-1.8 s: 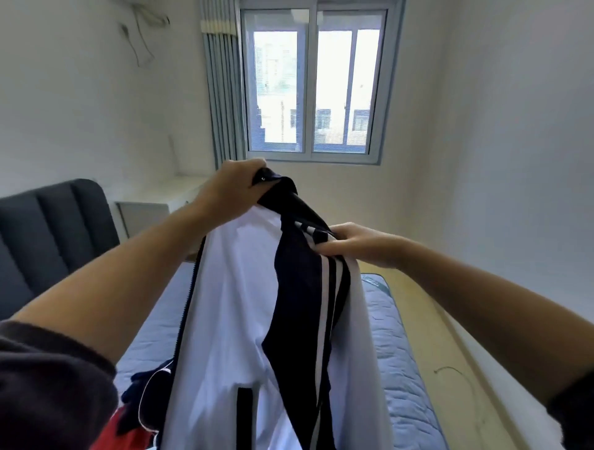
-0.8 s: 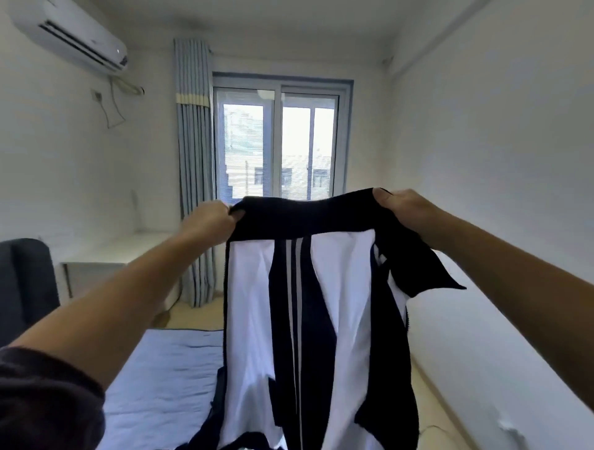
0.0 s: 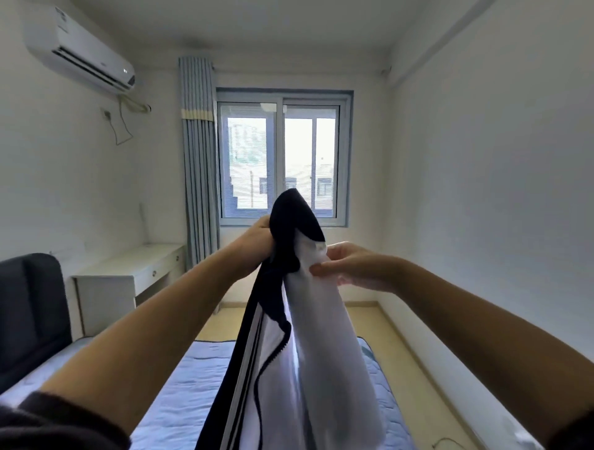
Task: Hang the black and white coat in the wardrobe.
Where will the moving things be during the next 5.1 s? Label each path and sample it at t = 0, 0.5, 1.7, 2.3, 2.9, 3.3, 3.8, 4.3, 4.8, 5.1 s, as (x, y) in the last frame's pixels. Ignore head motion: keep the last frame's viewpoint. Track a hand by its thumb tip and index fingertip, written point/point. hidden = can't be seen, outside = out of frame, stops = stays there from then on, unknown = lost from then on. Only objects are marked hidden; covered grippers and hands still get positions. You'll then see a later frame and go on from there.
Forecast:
black and white zip jacket: (302, 339) (314, 332) (328, 374) (336, 352) outside outside outside outside outside outside
left hand: (286, 236)/(297, 242) (285, 236)/(284, 238) (243, 261)/(248, 267) (289, 230)/(307, 236) outside outside outside outside outside outside
right hand: (310, 274)/(300, 271) (333, 248)/(330, 239) (418, 241)/(416, 246) (376, 233)/(379, 231) outside outside outside outside outside outside

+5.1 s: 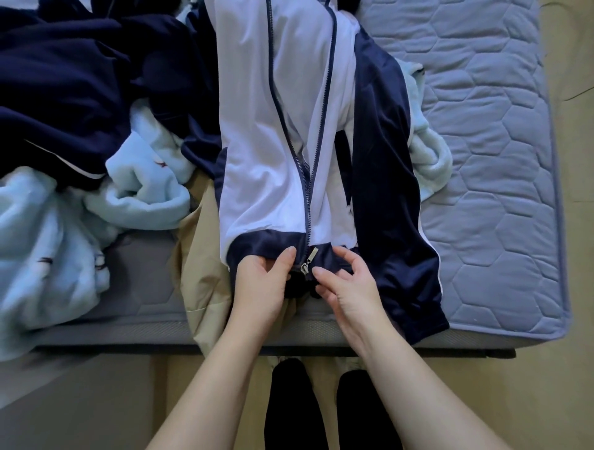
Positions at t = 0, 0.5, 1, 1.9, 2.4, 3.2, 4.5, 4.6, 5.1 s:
black and white zip jacket: (306, 139) (304, 143) (303, 145) (301, 146) (302, 148) (300, 150) (297, 137) (298, 130) (294, 122)
left hand: (294, 243)/(299, 263) (289, 251)/(307, 281) (289, 240)/(302, 262) (289, 245)/(300, 266) (303, 252)/(307, 274) (297, 257)/(298, 283) (315, 208)/(285, 214) (302, 208)/(295, 220) (298, 189)/(290, 199)
right hand: (312, 269)/(329, 247) (308, 267)/(322, 242) (309, 264)/(319, 242) (310, 258)/(324, 247) (317, 254)/(335, 247) (311, 251)/(308, 235) (327, 176)/(344, 181) (331, 180)/(346, 188) (324, 135)/(339, 142)

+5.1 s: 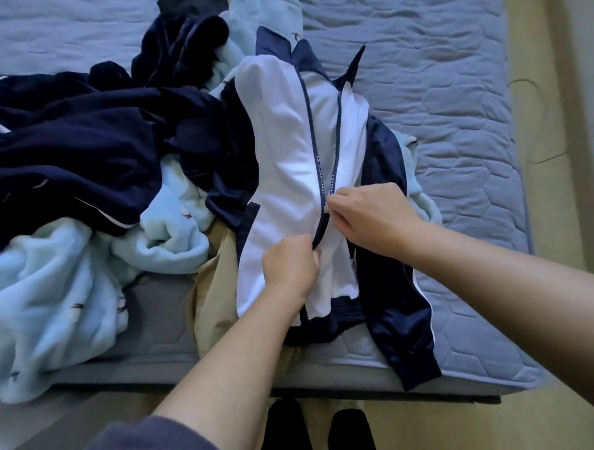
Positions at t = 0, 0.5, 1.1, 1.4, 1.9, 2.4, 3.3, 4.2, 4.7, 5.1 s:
black and white zip jacket: (311, 190) (316, 197) (315, 190) (330, 214) (350, 235) (341, 255) (311, 252) hidden hidden hidden
left hand: (311, 246)/(304, 255) (306, 231)/(301, 234) (323, 185)/(315, 193) (300, 253)/(293, 256) (357, 168)/(327, 163) (336, 196)/(326, 203) (268, 174)/(284, 176) unknown
right hand: (338, 209)/(351, 216) (344, 164)/(358, 175) (340, 160)/(352, 167) (352, 136)/(363, 148) (361, 178)/(370, 193) (355, 209)/(368, 225) (351, 203)/(352, 205) unknown

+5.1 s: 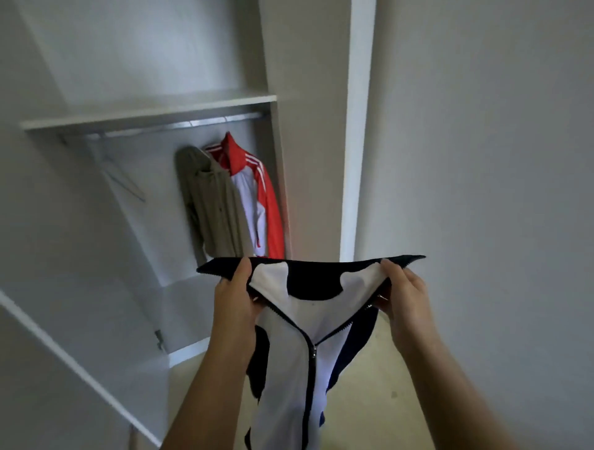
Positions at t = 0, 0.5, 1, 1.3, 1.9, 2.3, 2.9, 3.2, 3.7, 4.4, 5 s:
black and white zip jacket: (302, 343) (205, 264) (170, 231) (147, 217) (122, 208) (127, 209) (164, 220) (201, 233) (232, 239) (196, 231) (215, 215)
white wire hanger: (125, 178) (125, 178) (125, 178) (125, 178) (124, 176) (132, 166) (191, 173) (248, 196) (245, 162) (220, 207) (218, 176)
left hand: (250, 261)/(258, 258) (140, 222)/(119, 234) (135, 203)/(144, 205) (118, 190)/(124, 193) (99, 181)/(105, 181) (103, 183)/(108, 181) (141, 177)/(147, 182) (175, 181)/(182, 184) (182, 163)/(185, 171) (122, 160)/(125, 169) (181, 188)/(177, 180)
right hand: (380, 264)/(367, 273) (229, 214)/(225, 219) (177, 197)/(180, 203) (143, 178)/(143, 182) (125, 178)/(124, 180) (138, 165)/(131, 166) (206, 190)/(209, 192) (250, 185)/(250, 199) (265, 153)/(263, 165) (229, 211)/(243, 215) (207, 181)/(210, 185)

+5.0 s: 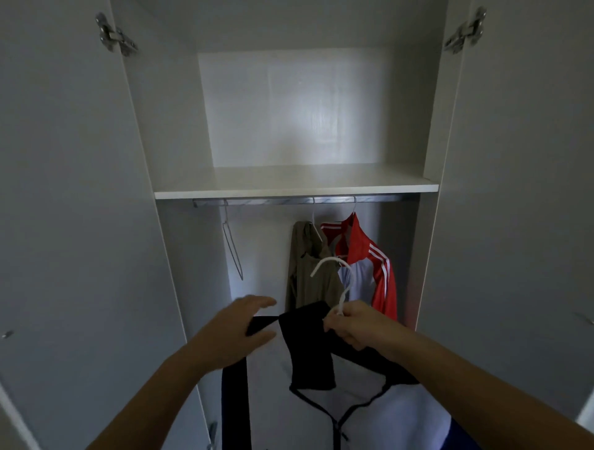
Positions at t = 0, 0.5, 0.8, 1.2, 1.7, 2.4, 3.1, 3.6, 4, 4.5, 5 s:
black and white zip jacket: (320, 394) (317, 312) (301, 275) (299, 261) (294, 269) (299, 278) (300, 278) (298, 281) (299, 281) (288, 277) (286, 275)
white wire hanger: (340, 311) (320, 259) (297, 235) (288, 215) (291, 222) stops
left hand: (279, 329)/(279, 306) (291, 272)/(285, 286) (282, 254)/(277, 256) (269, 227)/(269, 230) (268, 235)/(268, 239) (265, 242)/(267, 235) (265, 245)/(268, 236) (292, 299)/(287, 297) (287, 295)/(283, 301) (279, 304)/(276, 308) (273, 305)/(272, 308)
right hand: (322, 320)/(324, 331) (312, 265)/(317, 274) (293, 235)/(293, 243) (284, 213)/(285, 222) (291, 222)/(292, 228) (302, 282)/(302, 282) (302, 287)/(300, 290) (292, 287)/(287, 287) (289, 274)/(285, 274) (289, 249)/(285, 249) (287, 237)/(283, 240)

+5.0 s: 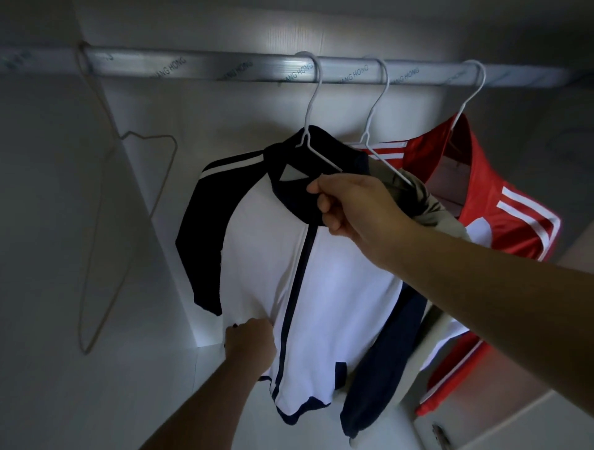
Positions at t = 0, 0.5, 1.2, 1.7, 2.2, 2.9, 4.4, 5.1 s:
black and white zip jacket: (302, 274) (320, 260) (322, 267) (338, 271) (334, 270) (310, 266) (343, 282) (343, 282)
white wire hanger: (309, 148) (307, 135) (306, 146) (304, 143) (307, 134) (309, 109) (309, 109) hidden
left hand: (267, 328)/(264, 330) (319, 156)/(317, 153) (321, 166)/(317, 169) (311, 161)/(312, 168) (320, 151)/(325, 168) (279, 179)/(248, 168) (339, 328)/(337, 296) unknown
right hand: (318, 181)/(307, 191) (385, 242)/(379, 253) (375, 292)/(361, 283) (398, 294)/(403, 297) (380, 234)/(399, 254) (372, 232)/(376, 243) (473, 386)/(453, 362) unknown

